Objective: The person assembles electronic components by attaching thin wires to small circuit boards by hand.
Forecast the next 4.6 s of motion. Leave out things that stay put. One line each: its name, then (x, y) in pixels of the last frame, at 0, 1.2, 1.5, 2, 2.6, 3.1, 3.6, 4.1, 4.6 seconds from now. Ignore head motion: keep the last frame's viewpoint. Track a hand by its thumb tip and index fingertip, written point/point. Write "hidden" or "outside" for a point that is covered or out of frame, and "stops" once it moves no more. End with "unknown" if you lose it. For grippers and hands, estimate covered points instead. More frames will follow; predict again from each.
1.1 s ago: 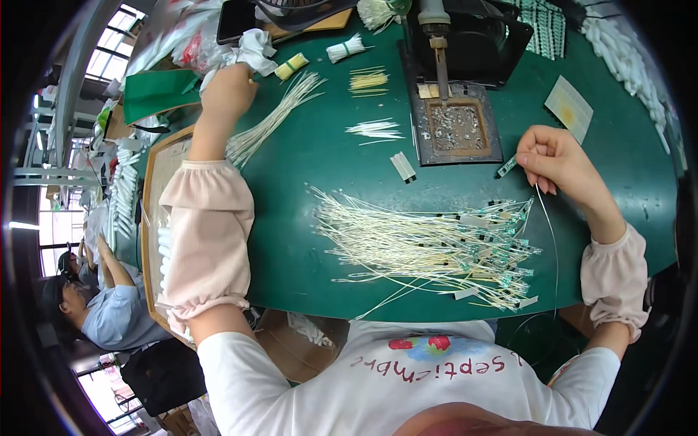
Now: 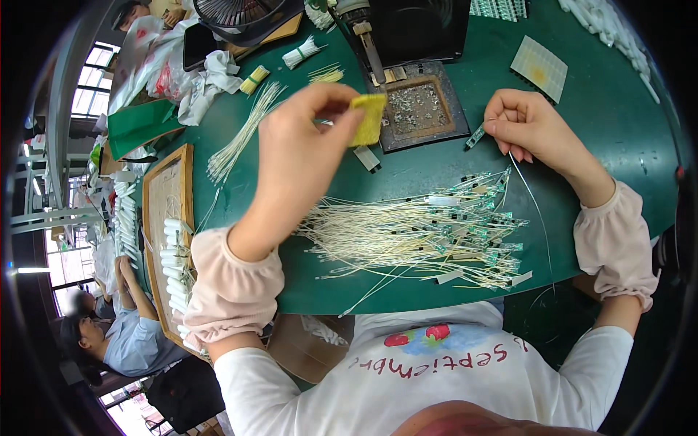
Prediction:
yellow sponge: (366, 119) (222, 136) stops
small green circuit board: (476, 136) (456, 132) (416, 157) (412, 160) (406, 152) (407, 131) (405, 133) (407, 142) (412, 137)
thin silver solder wire: (534, 203) (507, 190) (494, 179) (492, 182) (492, 182) (455, 171) (448, 172) (449, 176) (443, 166)
short yellow wire: hidden hidden hidden hidden hidden (402, 130) (402, 141) stops
left hand: (362, 121)/(357, 100) (319, 99)/(323, 92) (315, 94)/(323, 87) (315, 88)/(325, 80) (315, 91)/(316, 88) (382, 147)/(379, 143) (389, 156)/(390, 152) stops
right hand: (486, 126)/(495, 131) (466, 117)/(476, 121) (429, 142)/(440, 147) (422, 148)/(434, 150) (417, 141)/(426, 145) (419, 126)/(428, 132) (417, 126)/(426, 129) (419, 140)/(417, 135) (417, 120)/(425, 121)

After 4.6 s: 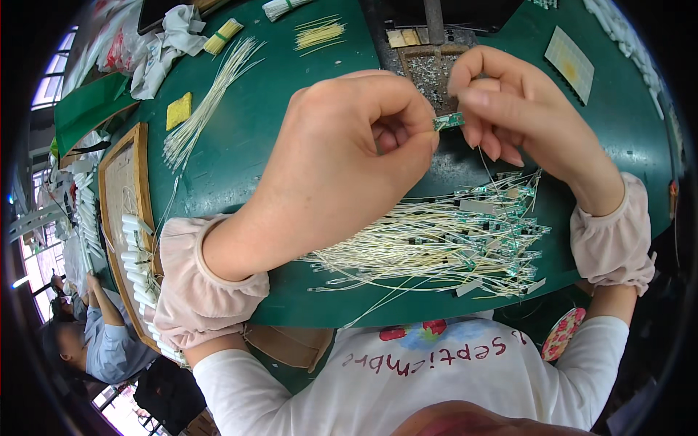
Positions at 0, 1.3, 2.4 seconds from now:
small green circuit board: (448, 121) (438, 60) (438, 127)
thin silver solder wire: (485, 166) (490, 152) (500, 176)
short yellow wire: (440, 128) (431, 71) (429, 135)
left hand: (414, 143)/(413, 140) (418, 91)/(414, 87) (403, 153)/(404, 141)
right hand: (461, 101)/(464, 102) (466, 66)/(475, 62) (458, 131)/(458, 128)

